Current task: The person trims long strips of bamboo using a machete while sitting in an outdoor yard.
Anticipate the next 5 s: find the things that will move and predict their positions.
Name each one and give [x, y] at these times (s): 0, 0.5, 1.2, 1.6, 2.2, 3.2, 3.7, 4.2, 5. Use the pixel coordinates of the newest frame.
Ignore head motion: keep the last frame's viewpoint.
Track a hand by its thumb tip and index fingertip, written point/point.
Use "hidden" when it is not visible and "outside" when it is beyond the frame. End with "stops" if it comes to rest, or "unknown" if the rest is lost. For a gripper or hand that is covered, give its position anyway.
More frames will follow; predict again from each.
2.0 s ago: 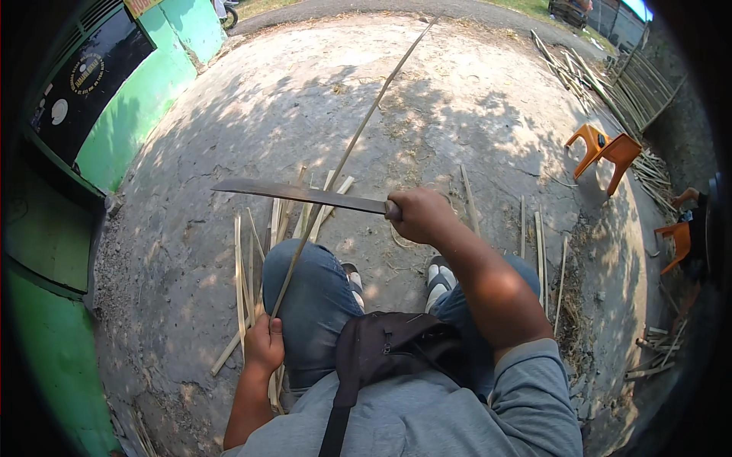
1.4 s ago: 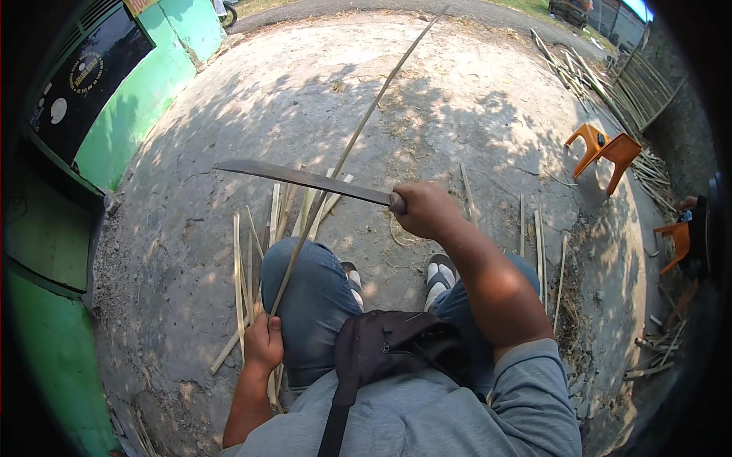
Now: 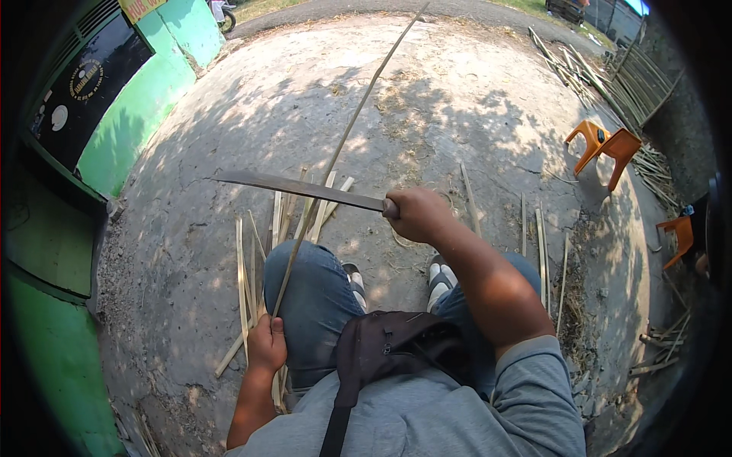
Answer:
machete: [310, 191] [317, 179] [312, 194] [306, 232] [298, 242] [307, 205] [311, 200] [308, 221] [313, 192]
right hand: [391, 208]/[395, 208] [397, 202]/[401, 202] [395, 208]/[399, 208] [393, 217]/[395, 216] [381, 224]/[386, 222] [392, 214]/[392, 213] [396, 208]/[398, 208] stops

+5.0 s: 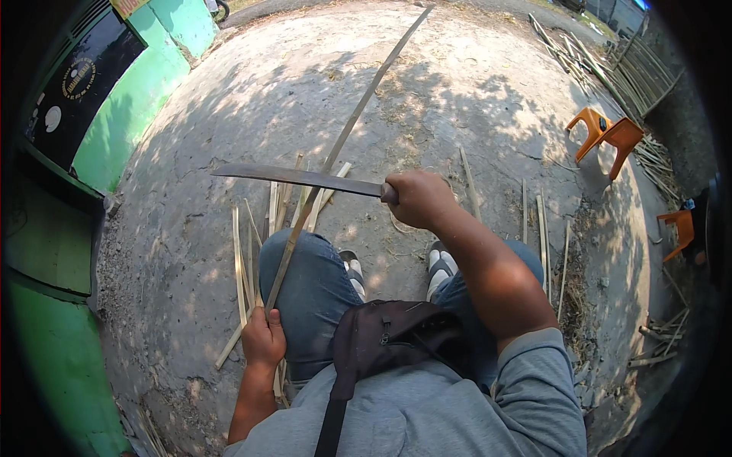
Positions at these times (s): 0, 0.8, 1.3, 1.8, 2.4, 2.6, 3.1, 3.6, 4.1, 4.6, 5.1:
machete: [308, 178] [300, 215] [299, 225] [319, 166] [303, 192] [301, 201] [294, 215] [327, 149] [331, 152] [315, 157] [293, 223]
long thin bamboo strip: [334, 153] [346, 146] [351, 152] [351, 148] [346, 142] [344, 145] [347, 141] [349, 146] stops
right hand: [394, 195]/[395, 194] [388, 200]/[393, 199] [385, 206]/[391, 206] [400, 187]/[404, 188] [393, 194]/[397, 195] [388, 193]/[394, 193] [383, 203]/[389, 203] [403, 180]/[407, 182] [407, 176]/[409, 180] [395, 183]/[401, 184] [380, 207]/[387, 204]

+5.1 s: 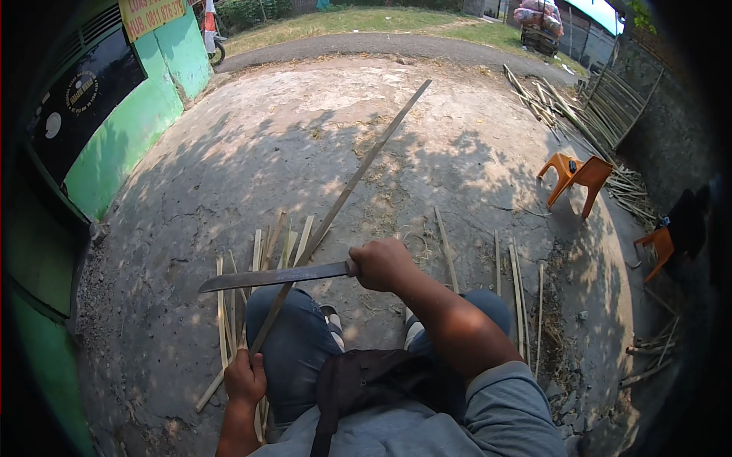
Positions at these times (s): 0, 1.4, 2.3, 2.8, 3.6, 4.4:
machete: [279, 276] [313, 215] [280, 281] [292, 235] [287, 265] [331, 179]
right hand: [358, 265]/[364, 262] [382, 239]/[386, 243] [364, 262]/[370, 261] [373, 246]/[379, 247] [371, 246]/[377, 246] [394, 218]/[399, 221]

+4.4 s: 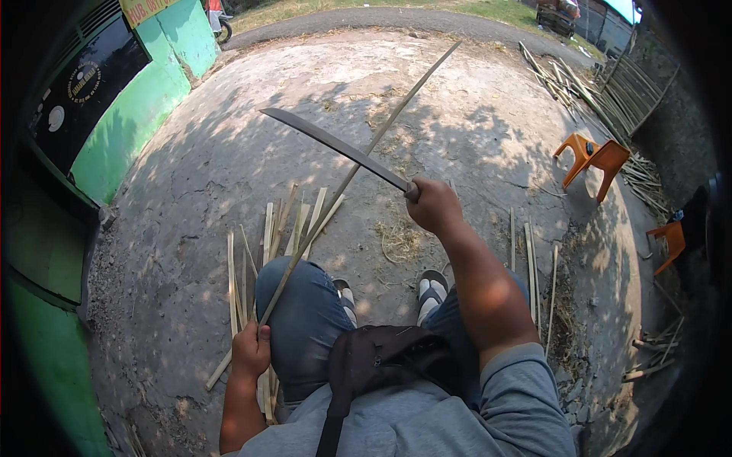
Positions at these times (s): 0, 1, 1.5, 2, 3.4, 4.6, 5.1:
machete: [343, 149] [297, 211] [347, 150] [328, 175] [316, 186] [338, 159] [368, 130]
long thin bamboo strip: [348, 178] [350, 167] [352, 176] [343, 165] [336, 190] [342, 197] [339, 200]
left hand: [268, 323]/[261, 335] [269, 323]/[260, 333] [267, 321]/[257, 332] [266, 320]/[261, 332] [247, 367]/[251, 371] [252, 360]/[248, 368] [255, 361]/[252, 368]
right hand: [409, 189]/[414, 192] [385, 219]/[391, 217] [409, 196]/[413, 200] [398, 203]/[403, 206] [395, 217]/[398, 217] [407, 202]/[410, 202] [416, 189]/[420, 192]

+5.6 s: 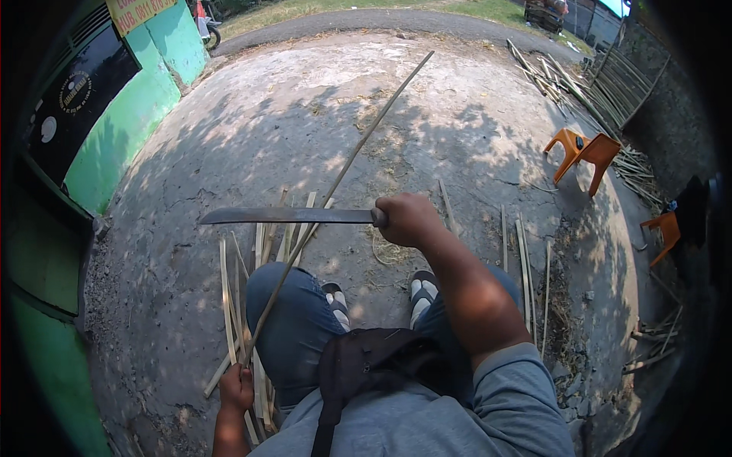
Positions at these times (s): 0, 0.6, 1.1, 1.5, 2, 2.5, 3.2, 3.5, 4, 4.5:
machete: [294, 215] [285, 266] [304, 183] [306, 187] [279, 269] [293, 198] [281, 211] [280, 243] [286, 237] [319, 167]
long thin bamboo strip: [324, 205] [324, 201] [321, 194] [321, 194] [318, 196] [314, 191] [302, 184] [307, 197] [310, 202] [320, 205]
right hand: [383, 214]/[388, 213] [370, 236]/[373, 235] [386, 209]/[390, 211] [386, 207]/[393, 208] [366, 242]/[367, 239] [379, 220]/[382, 219] [371, 235]/[372, 217] [359, 240]/[350, 212] [356, 239]/[358, 216] [380, 197]/[395, 188]

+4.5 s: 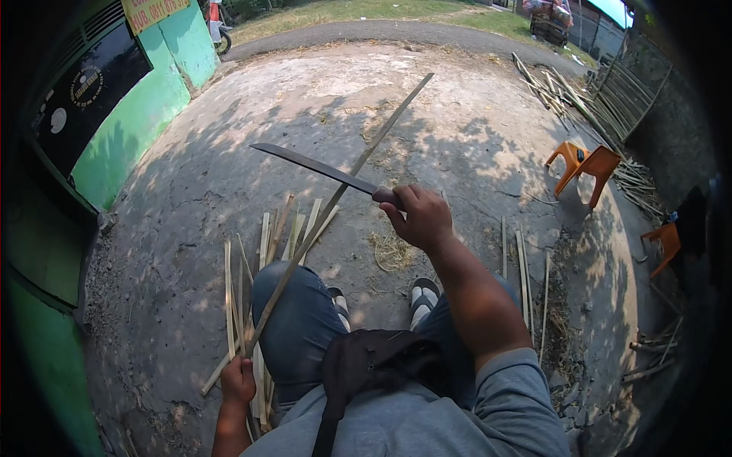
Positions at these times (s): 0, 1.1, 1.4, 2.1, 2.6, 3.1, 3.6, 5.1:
machete: [329, 171] [310, 173] [318, 164] [330, 164] [351, 153] [309, 202] [299, 237] [303, 207]
long thin bamboo strip: [328, 209] [319, 196] [317, 189] [324, 201] [326, 208] [328, 206] [327, 208] [333, 213]
right hand: [386, 202]/[400, 194] [378, 215]/[391, 201] [379, 216]/[395, 207] [383, 211]/[400, 206] [393, 198]/[410, 196] [374, 225]/[392, 213] [364, 245]/[382, 229] [372, 230]/[388, 218]

